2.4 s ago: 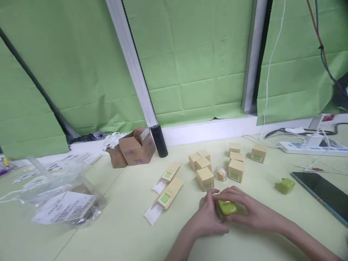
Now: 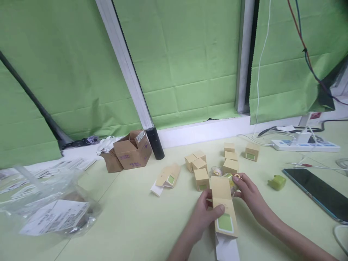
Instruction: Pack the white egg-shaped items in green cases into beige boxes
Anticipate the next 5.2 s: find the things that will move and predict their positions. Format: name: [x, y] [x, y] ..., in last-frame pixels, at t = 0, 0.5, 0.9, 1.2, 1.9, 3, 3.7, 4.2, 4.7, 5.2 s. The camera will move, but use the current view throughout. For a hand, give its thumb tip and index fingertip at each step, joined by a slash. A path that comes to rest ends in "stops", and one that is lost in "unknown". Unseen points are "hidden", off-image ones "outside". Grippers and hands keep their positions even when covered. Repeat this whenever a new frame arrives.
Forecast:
beige folding box with green label: [223, 209] [220, 204] [205, 191] [209, 193] [220, 201] [223, 202] [202, 192] [203, 185] stops
green case cap: [277, 182] [277, 182] [277, 182] [277, 182] [277, 182] [277, 182] [277, 182] [277, 182] [277, 182] [259, 183]
white egg-shaped item: [216, 173] [216, 173] [216, 173] [216, 173] [216, 173] [216, 173] [225, 177] [226, 206] [232, 209] [238, 204]
clear plastic case base: [216, 174] [216, 174] [216, 174] [216, 174] [216, 174] [216, 174] [226, 180] [229, 207] [233, 211] [227, 210]
left hand: [225, 208]/[219, 194] [217, 194]/[220, 195] [204, 185]/[206, 187] [210, 189]/[212, 187] [227, 213]/[217, 190] [226, 214]/[214, 190] [203, 199]/[200, 183] unknown
right hand: [233, 176]/[232, 182] [228, 181]/[218, 188] [222, 218]/[215, 218] [222, 212]/[216, 212] [224, 194]/[220, 183] [221, 190]/[220, 190] [227, 173]/[219, 171] [223, 191]/[223, 195] [223, 196]/[225, 202] [247, 171]/[247, 172]

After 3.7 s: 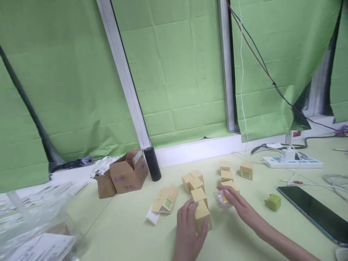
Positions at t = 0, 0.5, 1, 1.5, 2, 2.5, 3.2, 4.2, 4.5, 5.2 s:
beige folding box with green label: [202, 216] [202, 208] stops
green case cap: [273, 202] [273, 202] [273, 202] [256, 203] [235, 205] [224, 209] [208, 215] [227, 232] [229, 234] [221, 223]
white egg-shaped item: [223, 198] [227, 229] [233, 233] [239, 226] [244, 221] [249, 216] [238, 215] [224, 202] [224, 202] [234, 208]
clear plastic case base: [223, 201] [231, 229] [234, 233] [229, 234] [224, 240] [224, 235] stops
small yellow loop piece: hidden hidden [229, 231] hidden hidden hidden hidden [226, 215] [224, 216] [227, 215]
right hand: [224, 193]/[217, 192] [222, 214]/[222, 218] [223, 220]/[225, 226] [244, 191]/[244, 192] [235, 208]/[236, 213] [241, 212]/[235, 204] [231, 203]/[230, 209] [228, 202]/[221, 208] [230, 202]/[216, 203] [234, 205]/[228, 203]

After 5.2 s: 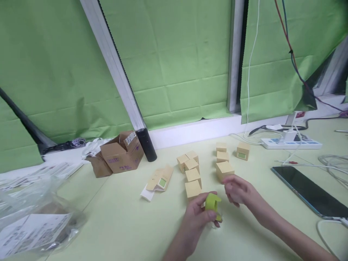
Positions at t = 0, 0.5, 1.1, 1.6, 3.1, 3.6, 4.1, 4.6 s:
green case cap: [213, 206] [210, 202] [214, 198] [218, 204] [205, 191] hidden hidden hidden
white egg-shaped item: [228, 191] [236, 196] [238, 200] hidden [231, 193] [220, 210] [221, 215] [222, 217]
small yellow loop piece: [220, 196] [222, 195] [220, 196] hidden [203, 190] hidden hidden hidden
left hand: [217, 215]/[218, 197] [208, 203]/[213, 194] [213, 200]/[215, 195] [218, 206]/[218, 202] [200, 191]/[202, 183] [209, 201]/[225, 205] [209, 202]/[223, 210] [213, 206]/[221, 207]
right hand: [228, 187]/[221, 185] [220, 197]/[221, 195] [220, 200]/[216, 196] [222, 203]/[218, 203] [227, 195]/[225, 178] [225, 217]/[209, 207] [226, 219]/[209, 208] [221, 218]/[206, 209]

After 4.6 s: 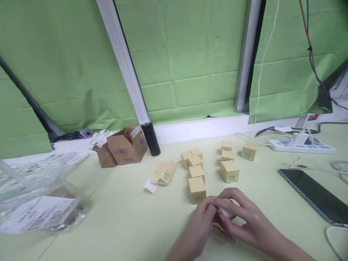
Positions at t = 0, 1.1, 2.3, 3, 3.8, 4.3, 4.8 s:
green case cap: hidden [233, 208] [219, 202] [218, 201] [218, 215] [213, 232] [221, 205]
white egg-shaped item: [226, 212] [236, 217] [219, 201] [218, 200] hidden hidden hidden
clear plastic case base: [219, 216] [219, 216] [219, 216] [219, 216] [207, 230] [207, 238] [212, 211]
small yellow loop piece: hidden hidden hidden hidden [223, 208] [213, 226] [226, 198]
left hand: [217, 202]/[225, 204] [221, 216]/[221, 207] [230, 206]/[223, 197] [227, 208]/[220, 191] [215, 248]/[206, 214] [202, 225]/[190, 203] [166, 183]/[158, 165]
right hand: [225, 214]/[211, 204] [234, 222]/[223, 199] [232, 207]/[232, 206] [229, 212]/[224, 194] [219, 223]/[213, 206] [218, 244]/[204, 229] [225, 203]/[219, 184]

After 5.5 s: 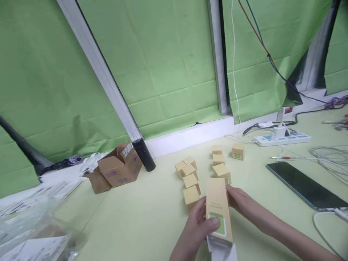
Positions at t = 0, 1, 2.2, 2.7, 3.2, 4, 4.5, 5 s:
beige folding box with green label: [218, 211] [197, 202] [209, 238] [198, 251] outside [161, 241] [176, 220] [164, 206]
small beige box with green label: [222, 173] [222, 173] [222, 173] [222, 173] [222, 173] [219, 179] [209, 199] [202, 192]
left hand: [218, 219]/[215, 194] [204, 204]/[201, 194] [220, 259]/[210, 220] outside/[202, 224] outside/[202, 235] [173, 242]/[169, 218] [186, 205]/[179, 183] [191, 161]/[188, 158]
right hand: [225, 183]/[212, 192] [218, 240]/[207, 233] [216, 219]/[218, 225] [216, 242]/[201, 235] [212, 230]/[204, 216] [218, 193]/[210, 175] [204, 190]/[198, 171] [205, 163]/[205, 149]

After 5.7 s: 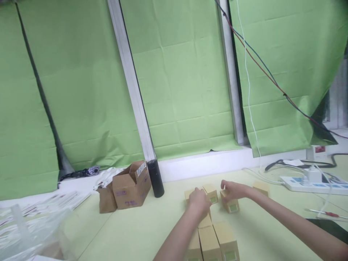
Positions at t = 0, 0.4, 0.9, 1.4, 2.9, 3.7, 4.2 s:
beige folding box with green label: [209, 244] [209, 244] [209, 244] [209, 244] [213, 257] [231, 224] [222, 222]
beige folding box with green label: [194, 248] [194, 248] [194, 248] [194, 248] [194, 248] [158, 256] [176, 241]
small beige box with green label: [206, 221] [206, 221] [206, 221] [206, 221] [205, 227] [183, 228] [188, 225]
small beige box with green label: [226, 241] [226, 241] [226, 241] [226, 241] [226, 241] [226, 241] [213, 241]
small beige box with green label: [262, 190] [262, 190] [262, 194] [232, 196] [234, 203] [234, 203] hidden
small beige box with green label: [231, 203] [222, 196] [221, 193] [220, 196] [220, 200] [220, 200] hidden
small beige box with green label: [224, 194] [213, 197] [210, 203] stops
small beige box with green label: [190, 205] [182, 205] [180, 206] [180, 210] [174, 216] hidden hidden
small beige box with green label: [189, 196] [191, 201] [191, 201] [190, 205] [185, 207] [185, 207] hidden
small beige box with green label: [210, 194] [210, 194] [210, 194] [201, 201] [183, 207] stops
left hand: [212, 204]/[205, 197] [185, 194]/[182, 191] [189, 200]/[181, 189] [200, 206]/[193, 192] [213, 227]/[214, 221] [159, 241]/[165, 222] [179, 214]/[174, 203]
right hand: [223, 198]/[221, 191] [214, 192]/[212, 188] [247, 187]/[246, 184] [221, 192]/[219, 188] outside/[211, 244] [237, 226]/[226, 218] [217, 220]/[210, 203]

